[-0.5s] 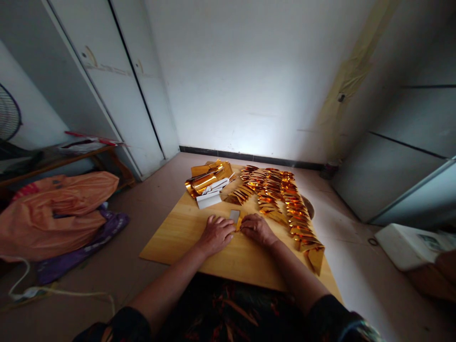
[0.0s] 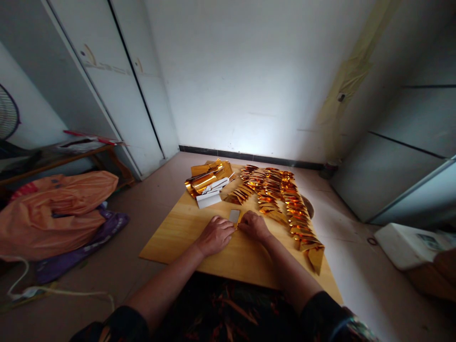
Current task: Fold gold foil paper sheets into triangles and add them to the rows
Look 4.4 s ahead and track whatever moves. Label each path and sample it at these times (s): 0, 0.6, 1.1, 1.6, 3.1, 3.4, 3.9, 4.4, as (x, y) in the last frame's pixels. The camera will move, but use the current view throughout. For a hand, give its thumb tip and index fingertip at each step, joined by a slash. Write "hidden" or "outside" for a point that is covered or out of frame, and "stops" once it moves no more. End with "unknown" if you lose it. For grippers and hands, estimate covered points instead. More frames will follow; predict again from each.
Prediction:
left hand: (231, 236)/(236, 232) (230, 235)/(234, 235) (231, 238)/(238, 234) (232, 237)/(237, 235) (226, 222)/(226, 226) (228, 223)/(228, 228) (230, 232)/(228, 229) (232, 233)/(229, 228)
right hand: (241, 224)/(242, 225) (239, 224)/(241, 223) (240, 224)/(241, 222) (240, 225)/(241, 223) (234, 235)/(234, 238) (237, 235)/(239, 237) (236, 234)/(239, 237) (238, 230)/(239, 235)

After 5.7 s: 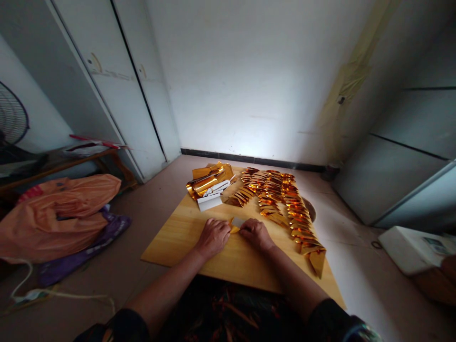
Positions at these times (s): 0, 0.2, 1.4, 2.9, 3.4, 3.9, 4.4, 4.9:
right hand: (242, 230)/(240, 231) (242, 229)/(240, 229) (241, 227)/(242, 228) (242, 233)/(240, 235) (243, 240)/(239, 234) (240, 234)/(238, 238) (242, 233)/(238, 233) (239, 231)/(236, 231)

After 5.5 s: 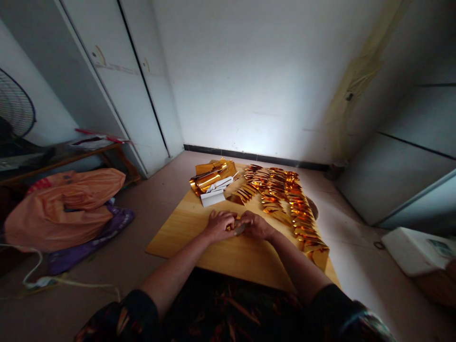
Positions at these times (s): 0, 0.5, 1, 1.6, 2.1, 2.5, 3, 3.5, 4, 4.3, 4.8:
left hand: (236, 233)/(233, 230) (236, 236)/(232, 230) (235, 236)/(233, 231) (236, 234)/(234, 230) (238, 233)/(234, 230) (238, 232)/(234, 230) (239, 228)/(239, 222) (234, 225)/(234, 222) (233, 223)/(235, 222) (235, 226)/(235, 221) (235, 226)/(237, 221)
right hand: (241, 232)/(237, 230) (242, 233)/(238, 236) (240, 229)/(238, 228) (240, 228)/(240, 227) (245, 228)/(241, 225) (249, 223)/(244, 222) (244, 232)/(239, 229) (242, 234)/(241, 230) (241, 231)/(240, 226) (243, 229)/(240, 225) (240, 232)/(238, 233)

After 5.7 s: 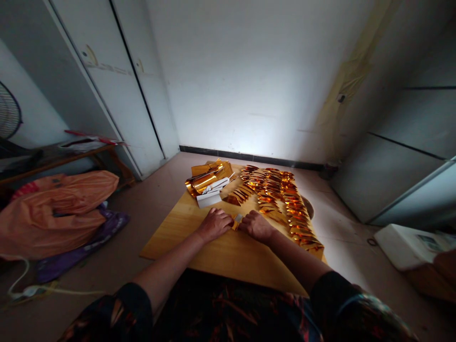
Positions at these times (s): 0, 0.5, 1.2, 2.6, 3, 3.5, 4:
right hand: (242, 227)/(242, 230) (241, 226)/(241, 228) (247, 220)/(246, 219) (247, 220)/(246, 220) (247, 220)/(246, 220) (247, 220)/(247, 222) (251, 222)/(248, 224)

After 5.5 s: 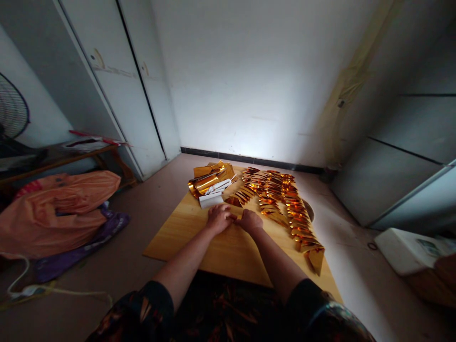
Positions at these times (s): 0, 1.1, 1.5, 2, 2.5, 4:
right hand: (234, 220)/(243, 216) (253, 219)/(249, 217) (238, 217)/(235, 218) (232, 220)/(235, 216) (236, 219)/(236, 215) (246, 218)/(244, 220)

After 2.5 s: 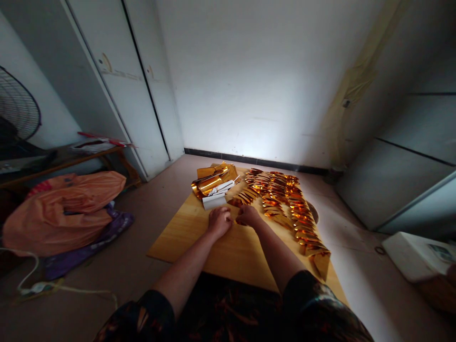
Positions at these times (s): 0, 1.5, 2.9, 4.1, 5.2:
gold foil paper sheet: (234, 219) (244, 222) stops
left hand: (231, 222)/(232, 222) (242, 221)/(245, 223) (242, 225)/(245, 221) (242, 222)/(244, 221) (240, 221)/(246, 218)
right hand: (239, 221)/(239, 217) (250, 219)/(247, 222) (253, 226)/(251, 226) (249, 223)/(249, 226) (252, 221)/(250, 224)

